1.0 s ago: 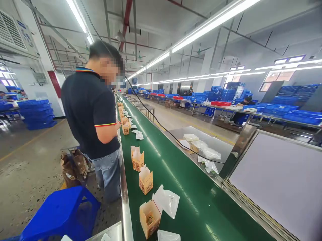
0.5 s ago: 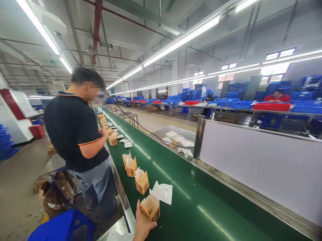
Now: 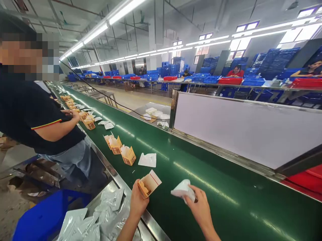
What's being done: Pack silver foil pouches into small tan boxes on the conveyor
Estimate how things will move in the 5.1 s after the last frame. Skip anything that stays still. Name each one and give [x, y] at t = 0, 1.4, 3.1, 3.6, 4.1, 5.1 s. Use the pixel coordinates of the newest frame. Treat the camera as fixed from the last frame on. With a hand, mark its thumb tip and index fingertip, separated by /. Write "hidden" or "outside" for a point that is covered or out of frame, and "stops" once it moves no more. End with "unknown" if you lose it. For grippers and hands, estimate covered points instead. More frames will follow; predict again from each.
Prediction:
small tan box: [128, 155] [128, 155] [190, 221] [211, 201] stops
small tan box: [116, 145] [116, 145] [116, 145] [144, 173] [156, 181] [161, 193]
left hand: [146, 196]/[141, 181] [139, 182]/[129, 172] [181, 233]/[175, 200] [142, 176]/[144, 177] [150, 191]/[154, 188] [137, 228]/[137, 216]

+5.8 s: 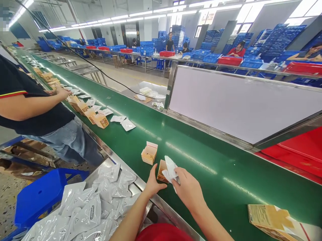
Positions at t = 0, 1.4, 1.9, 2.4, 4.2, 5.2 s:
small tan box: [149, 153] hidden hidden [142, 163] hidden hidden
small tan box: [101, 120] [101, 120] [101, 120] [101, 120] [128, 143] [147, 156]
silver foil pouch: [128, 125] [128, 125] [138, 133] [156, 141] hidden hidden
silver foil pouch: [118, 118] [118, 118] [118, 118] [118, 118] [118, 118] [152, 148]

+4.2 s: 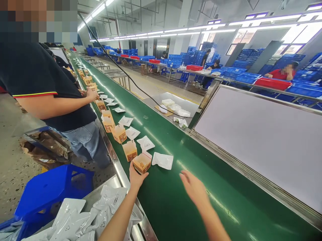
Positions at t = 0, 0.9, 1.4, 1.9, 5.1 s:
small tan box: [142, 163] [177, 223] hidden hidden hidden
small tan box: [130, 151] [130, 151] [130, 151] [145, 173] hidden
small tan box: [119, 134] [119, 134] [119, 134] [119, 134] [153, 191]
silver foil pouch: [163, 161] [181, 201] hidden hidden hidden
silver foil pouch: [132, 133] [132, 133] [132, 133] [132, 133] [188, 179]
left hand: [146, 172]/[134, 161] [161, 209]/[158, 192] outside/[174, 214] [146, 185]/[136, 168] [149, 201]/[144, 185]
right hand: [184, 177]/[183, 175] [184, 220]/[174, 213] unknown

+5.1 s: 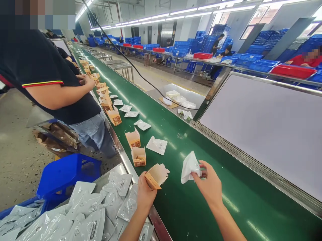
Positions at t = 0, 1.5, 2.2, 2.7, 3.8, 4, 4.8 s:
small tan box: [139, 156] [139, 156] [173, 188] [188, 210] hidden hidden hidden
small tan box: [133, 139] [133, 139] [133, 139] [133, 139] [133, 139] [171, 192] [164, 184]
silver foil pouch: [156, 145] [156, 145] [205, 177] hidden hidden hidden hidden
silver foil pouch: [142, 125] [142, 125] [142, 125] [142, 125] [142, 125] [142, 125] [191, 186]
left hand: [153, 187]/[147, 173] [148, 191]/[139, 172] [167, 196]/[162, 180] [185, 216]/[181, 197] [160, 206]/[148, 182] [166, 207]/[159, 184] [159, 198]/[154, 180]
right hand: [194, 171]/[195, 163] [212, 198]/[203, 187] [200, 183]/[200, 174] [194, 219]/[190, 216] unknown

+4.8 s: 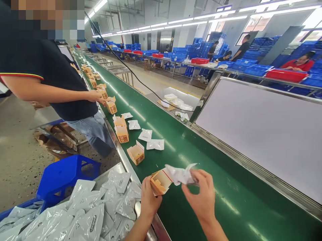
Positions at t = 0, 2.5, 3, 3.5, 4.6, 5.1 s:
small tan box: [136, 153] [178, 220] hidden hidden outside outside
small tan box: [122, 134] [122, 134] [122, 134] [146, 170] [180, 202] outside
silver foil pouch: [155, 144] [180, 208] hidden hidden hidden hidden
silver foil pouch: [145, 135] [145, 135] [145, 135] [145, 135] [188, 199] hidden
left hand: [155, 194]/[151, 178] [164, 211]/[165, 193] [174, 225]/[172, 202] [147, 182]/[138, 163] [178, 203]/[171, 184] outside/[186, 213]
right hand: [186, 179]/[189, 171] outside/[173, 207] unknown

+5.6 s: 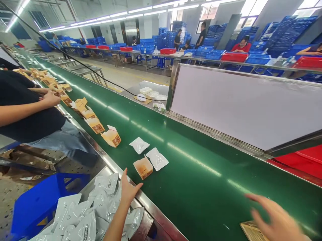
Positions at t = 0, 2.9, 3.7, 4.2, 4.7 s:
small tan box: [111, 137] [136, 171] hidden hidden hidden
small tan box: [95, 125] [95, 125] [95, 125] [95, 125] [128, 154]
silver foil pouch: [139, 145] [169, 156] hidden hidden hidden
silver foil pouch: hidden hidden [124, 199] [123, 190] [137, 191]
left hand: [140, 182]/[128, 169] [142, 182]/[135, 170] [175, 219]/[175, 205] [120, 186]/[116, 181] [133, 162]/[126, 153]
right hand: [233, 199]/[225, 188] [176, 160]/[178, 157] unknown

